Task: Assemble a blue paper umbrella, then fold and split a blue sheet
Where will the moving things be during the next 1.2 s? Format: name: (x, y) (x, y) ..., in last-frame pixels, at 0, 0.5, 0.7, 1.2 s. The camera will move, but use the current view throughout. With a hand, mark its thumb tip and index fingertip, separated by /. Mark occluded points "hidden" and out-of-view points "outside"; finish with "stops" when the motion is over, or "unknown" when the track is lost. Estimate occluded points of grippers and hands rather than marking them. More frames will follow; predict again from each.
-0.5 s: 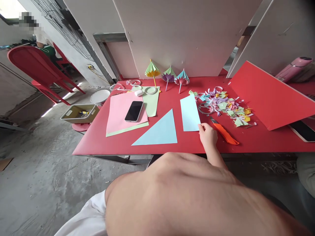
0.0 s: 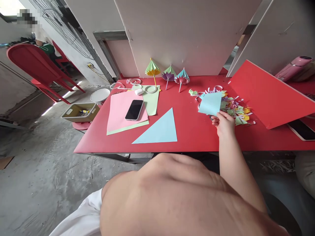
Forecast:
light blue rectangular paper strip: (210, 104) (217, 106) stops
right hand: (216, 114)/(217, 111) (199, 122)/(202, 115) (186, 132)/(182, 127) (185, 140)/(176, 137)

